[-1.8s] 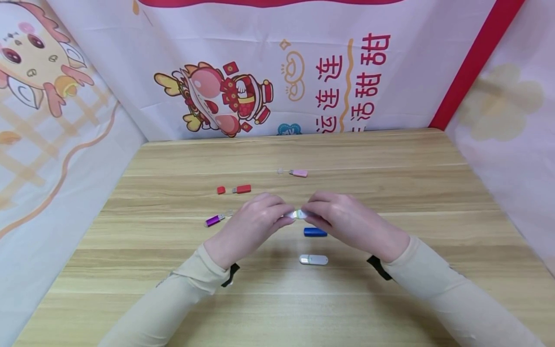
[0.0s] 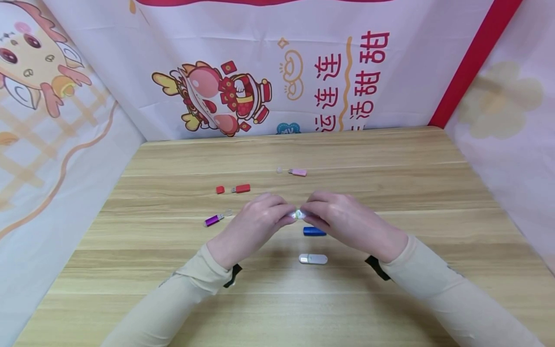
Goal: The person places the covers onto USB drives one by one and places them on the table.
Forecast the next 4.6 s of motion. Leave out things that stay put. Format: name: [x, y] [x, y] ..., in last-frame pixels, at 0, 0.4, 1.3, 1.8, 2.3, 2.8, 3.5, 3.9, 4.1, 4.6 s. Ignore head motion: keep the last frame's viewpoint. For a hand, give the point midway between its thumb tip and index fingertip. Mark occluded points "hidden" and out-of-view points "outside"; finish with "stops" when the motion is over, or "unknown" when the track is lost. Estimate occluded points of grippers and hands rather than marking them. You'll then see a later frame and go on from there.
white USB drive: [303, 214] [303, 214] [307, 214] [312, 213] [314, 211] [315, 212] [320, 205] stops
white USB cap: [293, 214] [294, 214] [300, 214] [303, 213] [303, 212] [306, 212] [313, 205] stops
left hand: [292, 218] [294, 217] [300, 215] [304, 215] [302, 215] [305, 215] [312, 209] [313, 209] [312, 209] [308, 210]
right hand: [298, 220] [298, 218] [301, 217] [306, 217] [309, 216] [310, 216] [316, 210] stops

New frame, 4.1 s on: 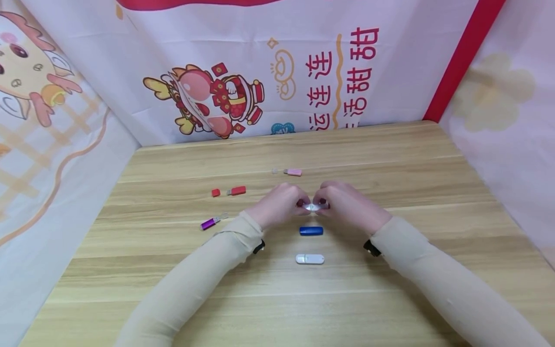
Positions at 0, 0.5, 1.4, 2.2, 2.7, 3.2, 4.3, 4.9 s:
left hand: [307, 209] [303, 210] [303, 212] [300, 211] [284, 192] [270, 169] [274, 172] [274, 171]
right hand: [311, 210] [308, 209] [308, 212] [308, 212] [301, 189] [289, 171] [285, 175] [291, 177]

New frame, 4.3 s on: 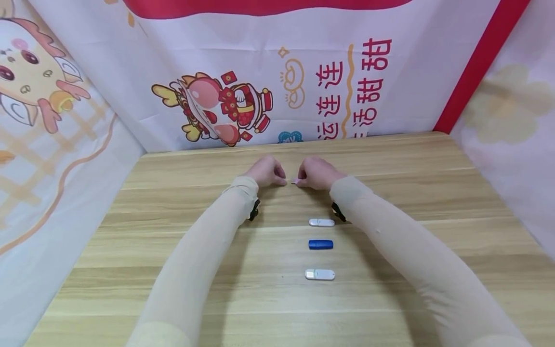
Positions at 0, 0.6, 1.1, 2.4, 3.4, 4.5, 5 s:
pink USB drive: [300, 181] [306, 184] [312, 191] [323, 246] [328, 262] [325, 264] [323, 263]
clear USB cap: [284, 180] [284, 180] [289, 194] [301, 254] [306, 264] [309, 265] [311, 264]
left hand: [282, 181] [282, 180] [288, 196] [299, 257] [303, 265] [307, 266] [310, 266]
right hand: [294, 184] [300, 186] [306, 195] [317, 250] [323, 264] [319, 267] [316, 266]

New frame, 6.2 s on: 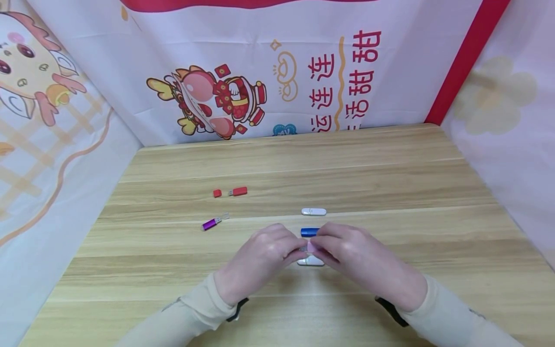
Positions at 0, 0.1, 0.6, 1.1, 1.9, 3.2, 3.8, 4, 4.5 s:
pink USB drive: [312, 247] [313, 247] [322, 248] [328, 232] [323, 193] [314, 194] stops
clear USB cap: [304, 248] [305, 248] [315, 249] [321, 232] [317, 193] [308, 194] stops
left hand: [304, 251] [305, 252] [315, 251] [322, 234] [315, 196] [307, 194] stops
right hand: [307, 250] [308, 250] [317, 250] [324, 233] [318, 197] [312, 194] stops

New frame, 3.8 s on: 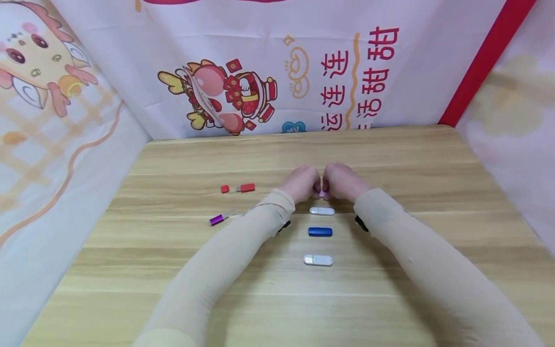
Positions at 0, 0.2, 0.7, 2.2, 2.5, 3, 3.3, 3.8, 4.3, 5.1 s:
red USB drive: [246, 188] [246, 188] [246, 188] [246, 188] [244, 188] [244, 190] [246, 191] [265, 179] [291, 183] [314, 210]
red USB cap: [225, 189] [225, 189] [225, 189] [225, 189] [224, 189] [225, 189] [226, 188] [244, 181] [261, 187] [292, 210]
left hand: [315, 193] [315, 193] [314, 194] [219, 189] [222, 191] [224, 192] [225, 190] [243, 185] [261, 192] [292, 215]
right hand: [321, 193] [320, 194] [319, 196] [255, 183] [242, 188] [239, 192] [241, 192] [258, 186] [285, 190] [312, 218]

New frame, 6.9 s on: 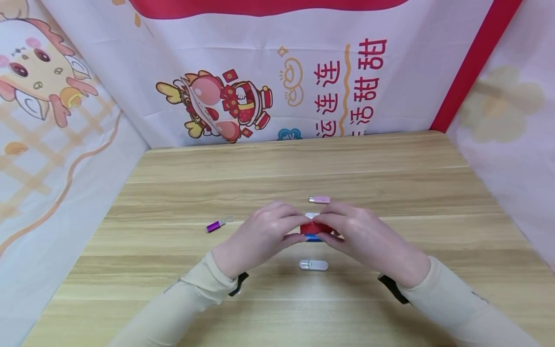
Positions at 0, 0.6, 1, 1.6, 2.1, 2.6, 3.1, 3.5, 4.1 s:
red USB drive: [317, 227] [317, 227] [317, 227] [316, 226] [317, 225] [322, 223] [333, 206] [338, 204] [347, 201]
red USB cap: [305, 228] [305, 227] [305, 227] [306, 226] [308, 225] [313, 223] [324, 206] [329, 204] [338, 201]
left hand: [304, 232] [305, 230] [306, 230] [306, 231] [309, 229] [315, 226] [327, 209] [330, 208] [338, 206]
right hand: [310, 233] [310, 233] [310, 233] [310, 233] [312, 232] [317, 227] [328, 212] [332, 209] [341, 206]

